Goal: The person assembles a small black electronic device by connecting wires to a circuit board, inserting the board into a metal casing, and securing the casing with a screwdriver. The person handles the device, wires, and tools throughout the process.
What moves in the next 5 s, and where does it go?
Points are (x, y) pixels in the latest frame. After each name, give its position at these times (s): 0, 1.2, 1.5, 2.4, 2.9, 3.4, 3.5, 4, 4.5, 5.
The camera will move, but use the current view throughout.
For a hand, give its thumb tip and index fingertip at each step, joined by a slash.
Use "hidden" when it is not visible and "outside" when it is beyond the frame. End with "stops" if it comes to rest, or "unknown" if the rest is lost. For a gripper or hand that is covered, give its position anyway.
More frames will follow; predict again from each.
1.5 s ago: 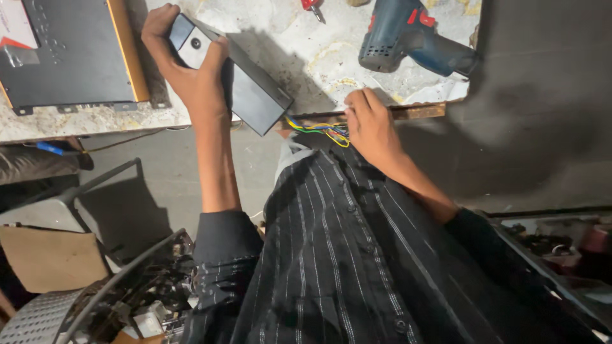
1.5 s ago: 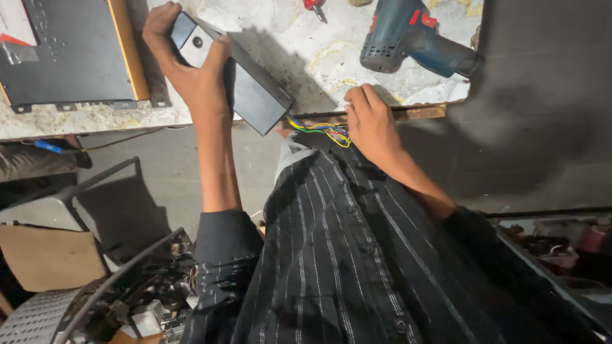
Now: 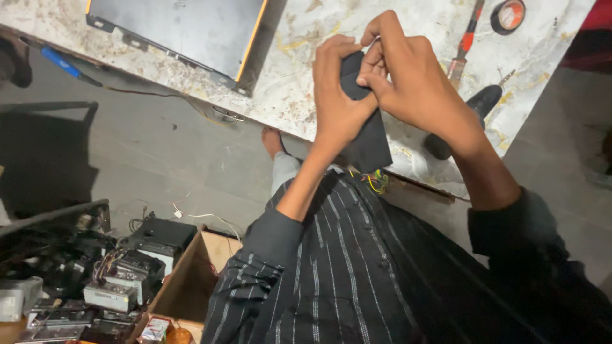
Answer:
stubby red screwdriver: hidden hidden hidden (414, 63) (400, 61) (394, 62) (394, 61) (397, 57) (396, 45) (383, 66)
right hand: (364, 71)/(368, 39) (366, 83)/(366, 72) (361, 82)/(371, 73) (408, 70)/(417, 43) (389, 70)/(412, 35) (383, 71)/(403, 37) (382, 70)/(402, 37) (383, 65)/(404, 31) (384, 53)/(404, 18) (371, 77)/(378, 57)

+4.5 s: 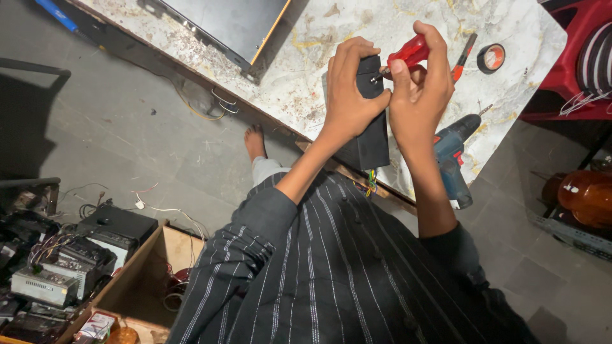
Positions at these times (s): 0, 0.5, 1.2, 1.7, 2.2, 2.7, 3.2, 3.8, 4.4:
stubby red screwdriver: (406, 54) (395, 69) (393, 70) (390, 67) (390, 71) (390, 65) (388, 70) (399, 77) (395, 69)
right hand: (395, 60)/(417, 32) (384, 76)/(394, 59) (386, 72)/(403, 48) (394, 79)/(402, 49) (392, 85)/(394, 53) (388, 80)/(406, 50) (393, 91)/(396, 51) (400, 96)/(408, 59) (394, 81)/(409, 56)

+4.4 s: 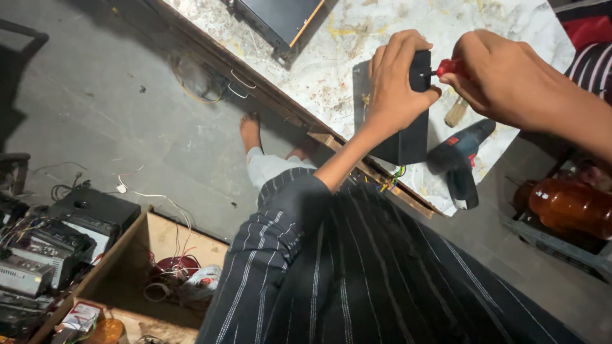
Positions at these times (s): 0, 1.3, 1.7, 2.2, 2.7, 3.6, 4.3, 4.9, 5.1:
stubby red screwdriver: (448, 69) (450, 76) (447, 82) (456, 77) (458, 75) (459, 85) (446, 78) (452, 79) (447, 82)
right hand: (447, 81)/(464, 58) (452, 95)/(452, 65) (450, 98)/(459, 75) (446, 90)/(459, 61) (449, 70)/(464, 64) (452, 81)/(466, 74) (441, 91)/(451, 76) (452, 95)/(464, 70) (450, 98)/(465, 77)

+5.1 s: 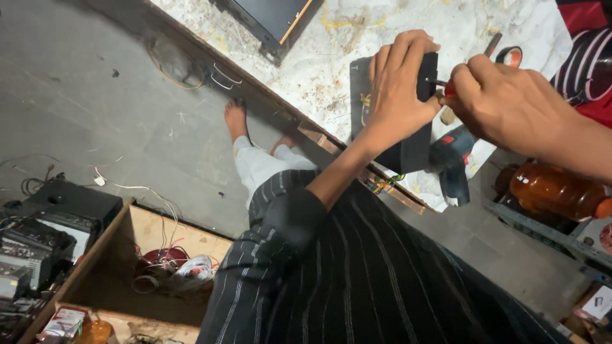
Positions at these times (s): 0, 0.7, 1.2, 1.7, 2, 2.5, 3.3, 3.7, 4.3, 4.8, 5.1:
black metal car stereo with coloured wires: (396, 115) (395, 117) (393, 112) (393, 116) (393, 112) (395, 119) (403, 122) (422, 172) (435, 192) (476, 145) (425, 129)
stubby red screwdriver: (450, 88) (455, 90) (455, 86) (450, 87) (462, 77) (472, 97) (452, 132) (465, 229) (499, 261) (489, 159) (486, 122)
left hand: (441, 95)/(436, 49) (436, 93)/(436, 48) (442, 89)/(435, 45) (430, 94)/(435, 48) (440, 90)/(437, 46) (439, 97)/(429, 41) (337, 99)/(345, 100) (414, 111)/(429, 110) (395, 91)/(423, 94) (482, 152)/(428, 77) (425, 127)/(396, 79)
right hand: (452, 105)/(469, 84) (438, 104)/(454, 81) (437, 75)/(449, 77) (435, 99)/(454, 82) (437, 79)/(450, 80) (472, 79)/(460, 82) (397, 146)/(436, 141) (399, 229)/(461, 217) (411, 266)/(491, 249) (450, 153)/(439, 145) (474, 119)/(483, 95)

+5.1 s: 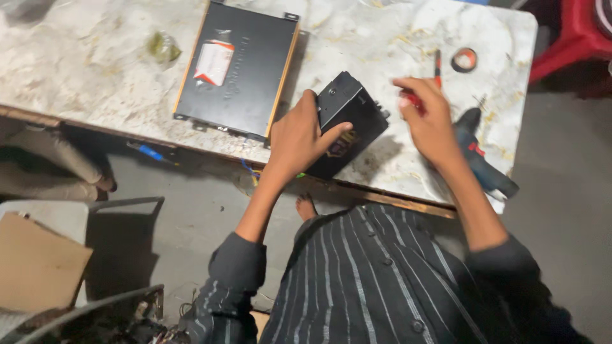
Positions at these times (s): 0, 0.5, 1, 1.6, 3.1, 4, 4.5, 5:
black metal car stereo with coloured wires: (339, 126) (351, 132) (348, 136) (351, 130) (351, 131) (351, 130) (349, 133) (348, 135)
stubby red screwdriver: (412, 100) (393, 102) (378, 103) (375, 100) (423, 172) (399, 130) (384, 106) (387, 106)
left hand: (350, 126)/(313, 108) (364, 150)/(351, 118) (309, 96)/(340, 123) (363, 146)/(364, 111) (371, 143)/(333, 104) (392, 133)/(329, 112) (390, 137)/(356, 109) (384, 144)/(363, 113)
right hand: (401, 104)/(394, 85) (386, 92)/(376, 113) (385, 95)/(378, 119) (380, 94)/(372, 111) (409, 165)/(411, 163) (383, 114)/(383, 110) (383, 119)/(383, 110) (383, 121)/(381, 112)

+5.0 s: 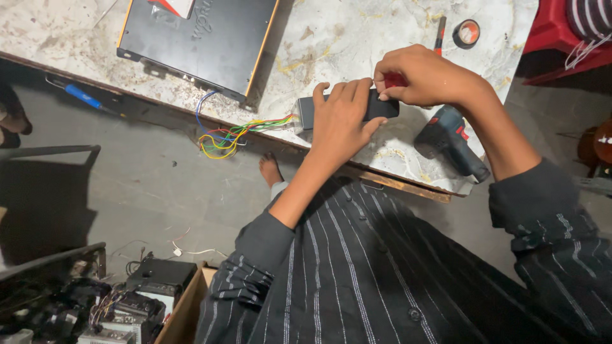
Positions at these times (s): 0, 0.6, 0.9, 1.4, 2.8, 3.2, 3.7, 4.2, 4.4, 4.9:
stubby red screwdriver: (393, 80) (400, 79) (415, 102) (413, 103) (405, 86) (404, 89) (412, 84) (402, 89) (387, 97) (404, 84)
right hand: (386, 97)/(386, 86) (391, 95)/(390, 76) (403, 113)/(400, 93) (401, 114)/(397, 93) (388, 89)/(399, 79) (391, 95)/(408, 83) (391, 84)/(404, 78) (394, 96)/(404, 84) (385, 110)/(389, 83) (398, 97)/(398, 73)

